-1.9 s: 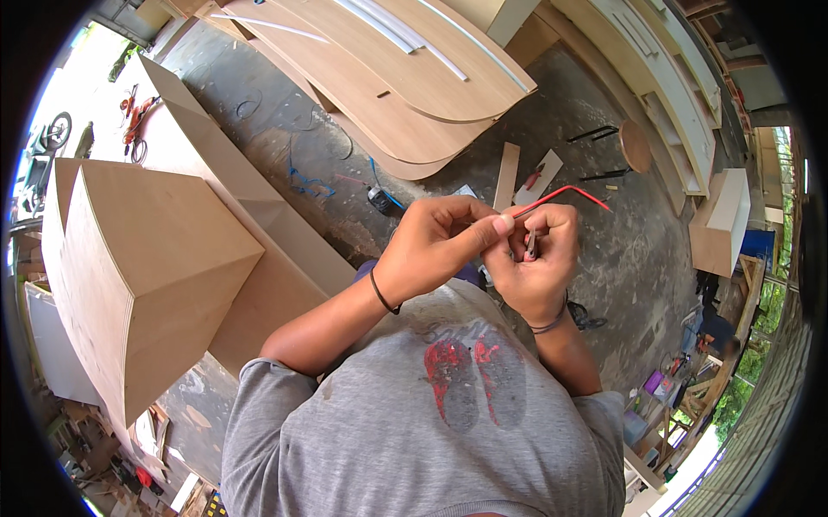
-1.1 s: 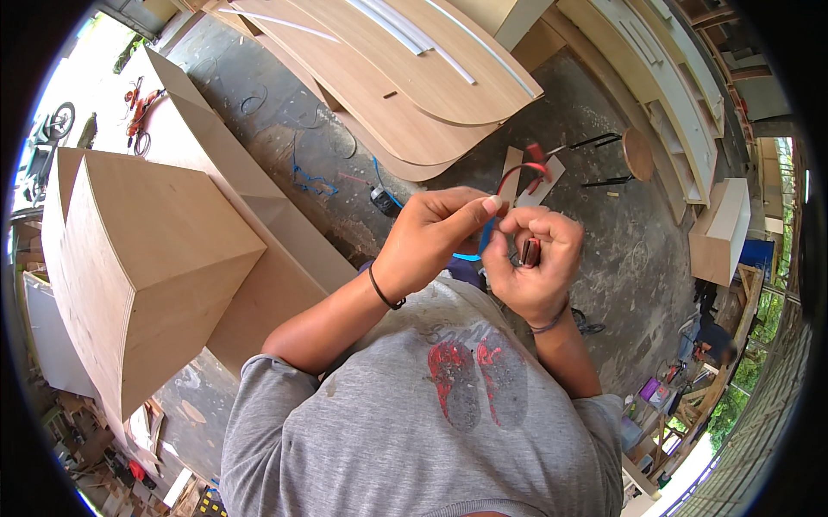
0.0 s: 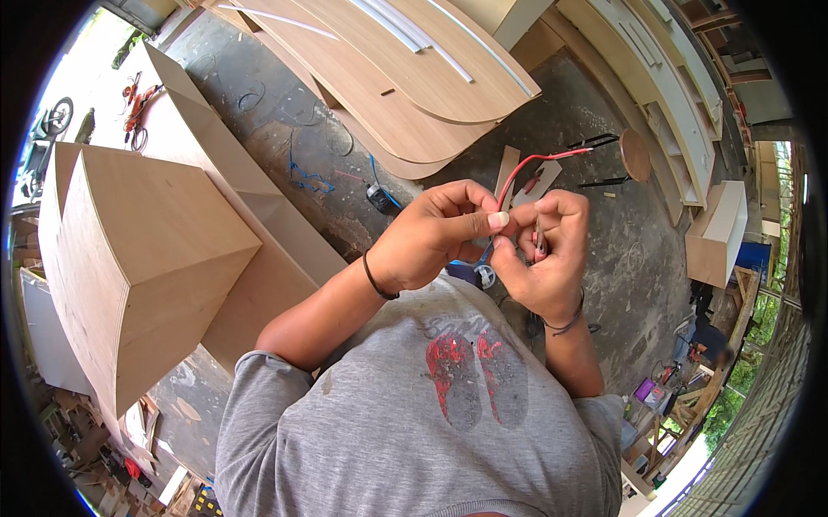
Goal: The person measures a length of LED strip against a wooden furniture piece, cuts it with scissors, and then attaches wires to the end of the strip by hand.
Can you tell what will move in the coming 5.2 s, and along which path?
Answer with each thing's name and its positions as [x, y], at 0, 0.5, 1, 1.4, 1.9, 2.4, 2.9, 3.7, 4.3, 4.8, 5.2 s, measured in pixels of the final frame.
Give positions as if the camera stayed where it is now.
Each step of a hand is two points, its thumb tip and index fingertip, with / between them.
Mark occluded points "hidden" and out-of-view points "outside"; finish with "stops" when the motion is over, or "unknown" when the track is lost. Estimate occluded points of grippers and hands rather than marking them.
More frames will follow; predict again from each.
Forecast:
red utility knife: [540, 242] [538, 245] [545, 236] [543, 232] [538, 239] [543, 239] [524, 246] [551, 251] [538, 247] [537, 278] [533, 276]
left hand: [494, 215]/[497, 212] [500, 221]/[499, 215] [489, 208]/[493, 203] [500, 217]/[497, 218] [493, 214]/[496, 212] [487, 217]/[491, 209] [494, 224]/[499, 216] [503, 225]/[506, 217] [478, 211]/[484, 208] [480, 223]/[487, 216] [489, 230]/[489, 227]
right hand: [500, 238]/[537, 202] [499, 235]/[533, 218] [503, 231]/[543, 206] [501, 234]/[539, 203] [498, 232]/[536, 214] [504, 236]/[539, 209] [493, 235]/[527, 212] [514, 236]/[547, 225] [526, 260]/[549, 225] [514, 275]/[526, 256] [515, 276]/[526, 259]

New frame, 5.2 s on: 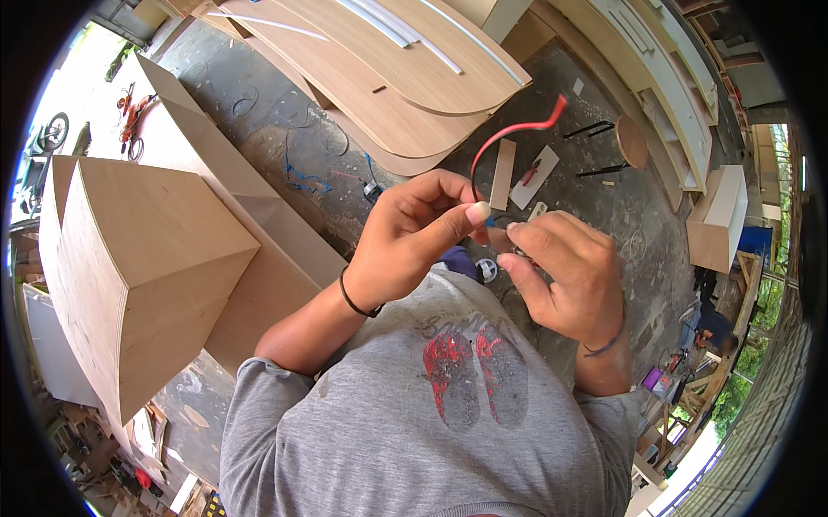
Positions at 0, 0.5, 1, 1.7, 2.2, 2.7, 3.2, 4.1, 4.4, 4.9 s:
LED strip with blue backing and red-black wires: [486, 218] [488, 211] [487, 207] [480, 206] [486, 203] [481, 208] [496, 194] [487, 189] [483, 191] [492, 197]
red utility knife: [527, 258] [523, 257] [534, 252] [528, 249] [525, 247] [519, 248] [533, 242] [522, 234] [546, 225] [544, 231]
left hand: [478, 212]/[479, 209] [471, 198]/[475, 195] [472, 191]/[479, 192] [474, 183]/[474, 190] [475, 187]/[480, 195] [473, 188]/[479, 195] [482, 210]/[484, 197] [475, 198]/[472, 199] [470, 202]/[468, 200] [476, 215]/[483, 194]
right hand: [509, 258]/[518, 240] [486, 250]/[503, 228] [503, 238]/[514, 218] [499, 242]/[507, 218] [495, 239]/[505, 217] [487, 239]/[502, 216] [497, 223]/[515, 202] [495, 216]/[510, 196] [520, 207]/[541, 194] [501, 206]/[537, 173]

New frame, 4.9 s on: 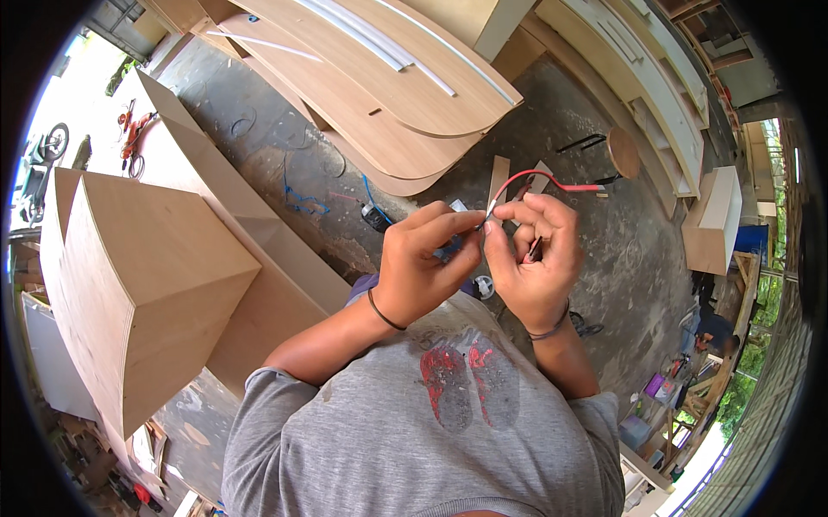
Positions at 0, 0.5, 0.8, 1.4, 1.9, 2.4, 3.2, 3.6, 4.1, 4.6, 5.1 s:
LED strip with blue backing and red-black wires: [485, 220] [496, 230] [493, 236] [490, 232] [487, 237] [483, 231] [480, 223] [469, 227] [461, 224] [384, 173] [93, 217]
red utility knife: [534, 249] [536, 242] [541, 241] [534, 247] [532, 250] [506, 264] [505, 247] [493, 256] [491, 260] [481, 244] [426, 243]
left hand: [471, 236]/[477, 217] [477, 252]/[488, 233] [482, 250]/[490, 241] [483, 237]/[490, 233] [475, 225]/[486, 233] [466, 215]/[478, 225] [473, 213]/[481, 214] [462, 199]/[466, 208] [438, 180]/[444, 187] [333, 140]/[344, 137] [42, 265]/[46, 243]
right hand: [494, 228]/[527, 195] [498, 232]/[520, 206] [501, 234]/[524, 208] [498, 238]/[521, 218] [491, 240]/[513, 219] [481, 239]/[496, 226] [482, 232]/[492, 215] [474, 236]/[483, 220] [470, 248]/[474, 231] [461, 234]/[463, 221] [428, 216]/[428, 213]

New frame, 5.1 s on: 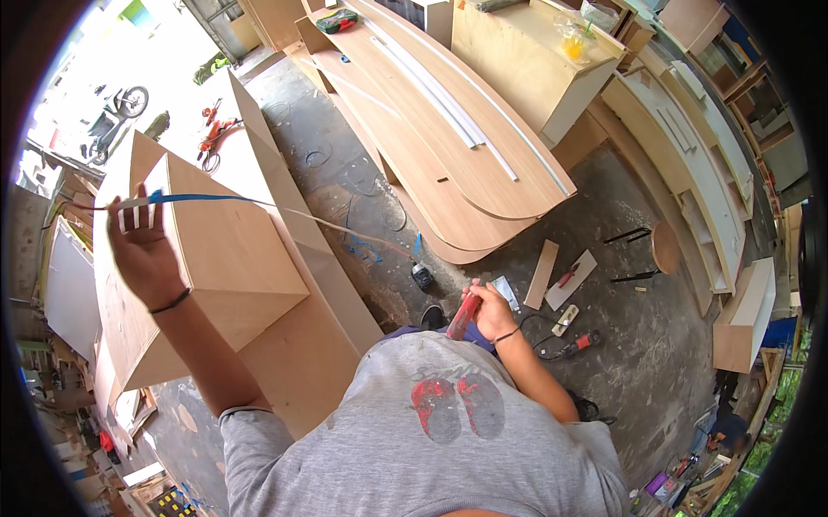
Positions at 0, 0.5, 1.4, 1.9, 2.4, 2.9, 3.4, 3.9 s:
LED strip with blue backing and red-black wires: [175, 198] [232, 188] [477, 146] [443, 124] [505, 136] [552, 175] [542, 189] [542, 194]
red utility knife: [466, 311] [474, 204] [484, 196] [490, 191] stops
left hand: [112, 213]/[120, 197] [170, 180]/[177, 168] [477, 130]/[476, 130] [447, 138]/[448, 137] [494, 128]/[496, 127] [555, 173]/[551, 174] [542, 187]/[540, 187] [542, 192]/[541, 191]
right hand: [473, 288]/[473, 284] [467, 214]/[467, 195] [482, 131]/[477, 115] [496, 93]/[479, 91] [576, 172]/[555, 163] [582, 212]/[590, 209] [561, 205]/[558, 209] [556, 209]/[556, 213]

